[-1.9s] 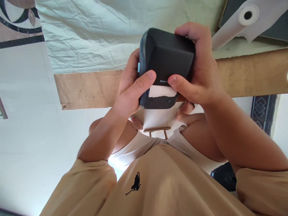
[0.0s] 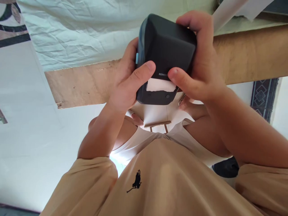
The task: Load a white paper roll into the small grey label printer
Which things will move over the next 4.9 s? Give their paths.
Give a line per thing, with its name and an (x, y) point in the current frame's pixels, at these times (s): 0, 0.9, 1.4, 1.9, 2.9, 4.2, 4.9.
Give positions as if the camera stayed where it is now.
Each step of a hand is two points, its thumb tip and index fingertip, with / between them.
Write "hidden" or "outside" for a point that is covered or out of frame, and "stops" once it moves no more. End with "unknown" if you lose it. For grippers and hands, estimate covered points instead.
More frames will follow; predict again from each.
small grey label printer: (165, 59) (165, 58) (165, 56) (167, 55) (162, 52) (163, 55) (164, 55)
short white paper roll: hidden hidden hidden (168, 63) (237, 15) (200, 36) (200, 36)
long white paper roll: (227, 12) (227, 12) (227, 12) hidden hidden (231, 2) (234, 14)
left hand: (150, 58)/(159, 47) (141, 36)/(157, 59) (133, 34)/(147, 63) (141, 48)/(164, 48) (145, 41)/(151, 33) (147, 49)/(151, 33) (148, 50)/(150, 31)
right hand: (171, 77)/(172, 30) (171, 76)/(173, 29) (167, 87)/(169, 18) outside (249, 8)/outside (225, 35)/outside (221, 44)/outside

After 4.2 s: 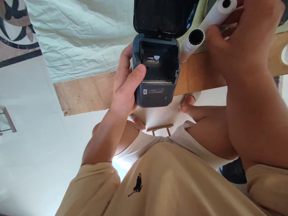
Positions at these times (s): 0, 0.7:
long white paper roll: (217, 14) (220, 25)
right hand: (215, 42)/outside (211, 50)/(215, 9)

